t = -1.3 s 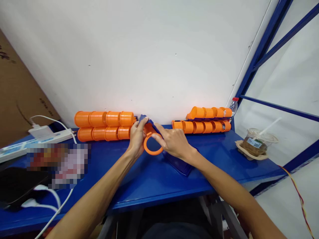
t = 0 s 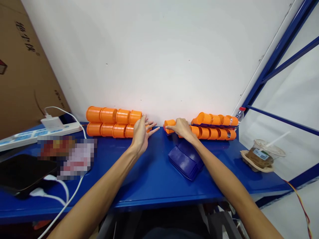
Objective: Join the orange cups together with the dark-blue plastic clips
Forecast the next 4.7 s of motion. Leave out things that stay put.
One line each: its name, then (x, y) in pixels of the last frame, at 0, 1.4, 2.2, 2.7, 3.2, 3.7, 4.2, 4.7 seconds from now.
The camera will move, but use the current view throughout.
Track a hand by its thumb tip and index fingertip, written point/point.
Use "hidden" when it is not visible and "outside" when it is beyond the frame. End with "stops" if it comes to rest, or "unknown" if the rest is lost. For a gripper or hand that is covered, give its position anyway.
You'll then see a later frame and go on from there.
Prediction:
orange ring-shaped cup with blue tip: (136, 118) (136, 118) (135, 116) (155, 120) (157, 137) (159, 141) (164, 147) (167, 149)
dark-blue plastic clip: hidden hidden hidden hidden hidden (185, 152) (178, 133) (176, 134)
left hand: (144, 115)/(148, 118) (179, 135)/(173, 142) (181, 149)/(178, 152) (140, 108)/(139, 112) (157, 116)/(153, 120) (156, 117)/(158, 123) (163, 122)/(165, 126) (167, 124)/(167, 128)
right hand: (165, 127)/(174, 126) (161, 128)/(160, 115) (134, 124)/(135, 111) (163, 124)/(152, 119) (165, 135)/(162, 134) (182, 149)/(182, 151) (180, 130)/(177, 130) (176, 131)/(173, 132)

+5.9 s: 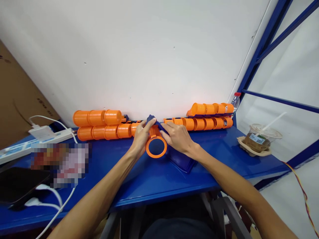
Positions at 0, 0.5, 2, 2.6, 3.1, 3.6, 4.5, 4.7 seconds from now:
orange ring-shaped cup with blue tip: (156, 144) (147, 135) (187, 109) stops
orange ring-shaped cup with blue tip: (135, 129) hidden hidden (135, 129) (142, 123) (140, 136) (148, 140) (149, 141)
dark-blue plastic clip: (161, 128) (147, 121) hidden hidden hidden hidden hidden hidden
dark-blue plastic clip: hidden hidden hidden hidden hidden hidden (178, 152) (175, 139)
right hand: (161, 131)/(159, 127) (155, 145)/(151, 137) (186, 105)/(193, 105) (140, 135)/(137, 121) (147, 132)/(142, 128) (151, 135)/(146, 135) (181, 145)/(183, 146) (178, 134)/(177, 133)

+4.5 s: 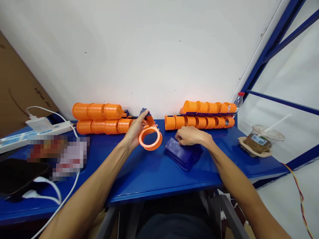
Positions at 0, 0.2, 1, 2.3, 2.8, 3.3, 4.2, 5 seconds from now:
orange ring-shaped cup with blue tip: (150, 136) (151, 138) (157, 141) (150, 135) (158, 113) (179, 106) stops
orange ring-shaped cup with blue tip: (113, 112) (113, 112) (113, 112) (113, 112) (113, 112) (113, 112) (113, 112) (137, 109)
dark-blue plastic clip: (179, 149) (177, 137) (168, 127) (153, 121) hidden hidden hidden hidden
left hand: (149, 111)/(152, 119) (152, 114)/(153, 119) (159, 117)/(159, 122) unknown
right hand: (182, 143)/(184, 144) (180, 132)/(178, 131) (171, 124)/(169, 124) (149, 143)/(150, 130) (159, 122)/(162, 114) (176, 103)/(182, 105) (141, 111)/(141, 105) (142, 112)/(135, 104)

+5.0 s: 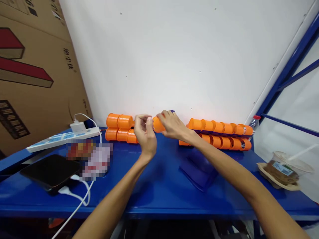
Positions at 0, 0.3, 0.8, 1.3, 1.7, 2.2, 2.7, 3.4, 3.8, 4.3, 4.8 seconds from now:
orange ring-shaped cup with blue tip: (159, 123) (170, 132) (165, 145) (169, 149) (171, 154) (172, 156) (173, 156) (173, 156) (171, 152) (176, 134) (176, 140)
dark-blue plastic clip: (201, 160) (201, 160) (201, 160) (199, 152) (186, 142) (182, 142) (183, 142) (181, 142) (178, 140) (182, 129) hidden
left hand: (149, 116)/(149, 119) (170, 121)/(166, 125) (165, 123)/(165, 128) (170, 127)/(172, 133) (176, 131)/(177, 136) (178, 133)/(177, 137) (180, 134)/(177, 138) (183, 135)/(175, 137) (176, 129)/(170, 133) (175, 125)/(173, 121) (176, 125)/(175, 131)
right hand: (163, 127)/(158, 119) (163, 150)/(160, 149) (196, 145)/(199, 146) (199, 148)/(204, 152) (189, 140)/(184, 135) (186, 142)/(184, 142) (186, 143)/(182, 141) (184, 145)/(179, 139) (177, 146)/(175, 137) (179, 143)/(179, 137) (179, 147)/(172, 132)

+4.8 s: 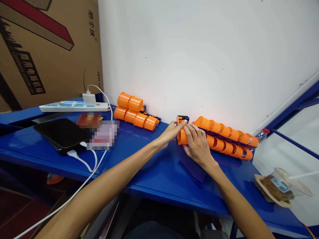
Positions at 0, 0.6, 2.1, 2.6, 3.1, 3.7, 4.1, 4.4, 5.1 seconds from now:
orange ring-shaped cup with blue tip: (183, 134) (179, 121) (180, 131) stops
orange ring-shaped cup with blue tip: (151, 123) (151, 123) hidden (164, 132) (169, 137) (174, 147) (175, 148) (175, 148) (172, 138)
dark-blue plastic clip: hidden hidden hidden hidden (202, 161) (195, 142) (190, 140) (187, 139) (179, 127)
left hand: (188, 119)/(184, 125) (165, 104)/(163, 107) (169, 107)/(168, 104) (180, 115)/(171, 117) (177, 114)/(175, 121) (186, 126)/(187, 130) (186, 129)/(187, 132) (189, 130)/(185, 131) (176, 117)/(173, 122)
right hand: (185, 141)/(183, 125) (176, 129)/(180, 118) unknown

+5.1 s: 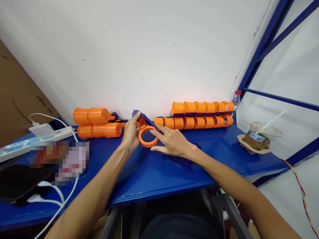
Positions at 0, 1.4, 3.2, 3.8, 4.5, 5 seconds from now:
orange ring-shaped cup with blue tip: (148, 135) (166, 103) (166, 108) stops
orange ring-shaped cup with blue tip: (99, 116) (99, 116) hidden (143, 131) (144, 127) (144, 127)
dark-blue plastic clip: (150, 121) (163, 110) hidden hidden hidden hidden
dark-blue plastic clip: (179, 161) (179, 161) (179, 161) (179, 161) (175, 155) (165, 167)
left hand: (142, 112)/(141, 118) (131, 107)/(133, 110) (106, 105)/(106, 98) (142, 107)/(138, 113) (134, 103)/(129, 108) (134, 103)/(129, 107)
right hand: (150, 148)/(150, 133) (165, 110)/(167, 101) unknown

